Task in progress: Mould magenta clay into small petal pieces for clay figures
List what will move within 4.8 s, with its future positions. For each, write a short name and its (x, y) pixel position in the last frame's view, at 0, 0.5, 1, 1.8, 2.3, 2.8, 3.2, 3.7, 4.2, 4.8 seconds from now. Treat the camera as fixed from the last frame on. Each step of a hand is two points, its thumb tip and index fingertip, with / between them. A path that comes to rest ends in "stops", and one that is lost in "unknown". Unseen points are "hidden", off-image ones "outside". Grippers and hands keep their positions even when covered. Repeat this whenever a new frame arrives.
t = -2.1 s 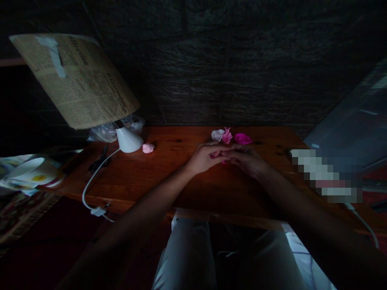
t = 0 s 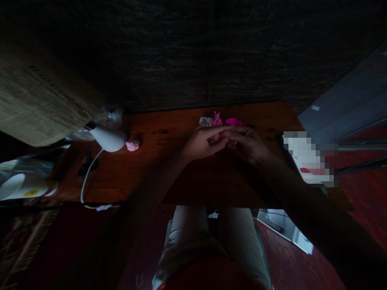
small magenta clay piece: (223, 135) (219, 137) (218, 132) (220, 135) (217, 131) (219, 136) (219, 135) (219, 140) (219, 134) (216, 142)
left hand: (225, 140)/(234, 129) (224, 144)/(223, 137) (219, 136)/(221, 134) (223, 144)/(223, 131) (216, 136)/(224, 124) (220, 141)/(224, 134) (220, 140)/(223, 142) (221, 141)/(219, 142) (221, 141)/(223, 132) (222, 146)/(219, 144)
right hand: (221, 133)/(221, 135) (221, 134)/(222, 143) (221, 129)/(219, 140) (219, 136)/(218, 141) (219, 133)/(217, 137) (220, 131)/(220, 141) (220, 131)/(220, 142) (218, 135)/(218, 143) (219, 134)/(218, 138) (216, 140)/(214, 146)

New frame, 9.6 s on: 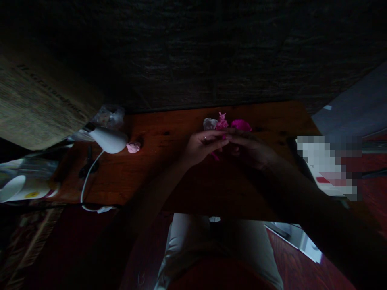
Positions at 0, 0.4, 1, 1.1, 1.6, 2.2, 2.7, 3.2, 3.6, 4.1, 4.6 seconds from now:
left hand: (229, 142)/(229, 135) (230, 145)/(229, 137) (228, 143)/(226, 139) (227, 142)/(225, 139) (226, 139)/(224, 140) (226, 138)/(225, 140) (225, 137)/(221, 143) (226, 139)/(224, 140) (225, 137)/(221, 142) (225, 137)/(219, 145) (225, 141)/(223, 142)

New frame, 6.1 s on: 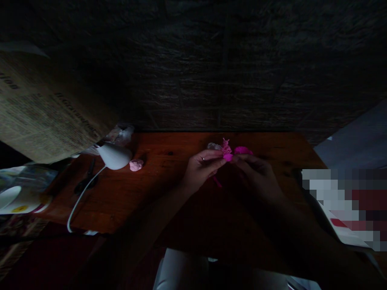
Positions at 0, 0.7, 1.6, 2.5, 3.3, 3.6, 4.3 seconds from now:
thin magenta clay strip: (218, 181) (218, 181) (220, 183) (225, 161) stops
left hand: (228, 161)/(224, 155) (227, 163)/(221, 157) (220, 183)/(224, 185) (225, 166)/(225, 160) (225, 164)/(224, 159) (226, 165)/(227, 160) (224, 162)/(224, 158)
right hand: (233, 159)/(229, 160) (225, 164)/(223, 161) (234, 158)/(235, 153) (234, 158)/(235, 153) (228, 164)/(230, 158) stops

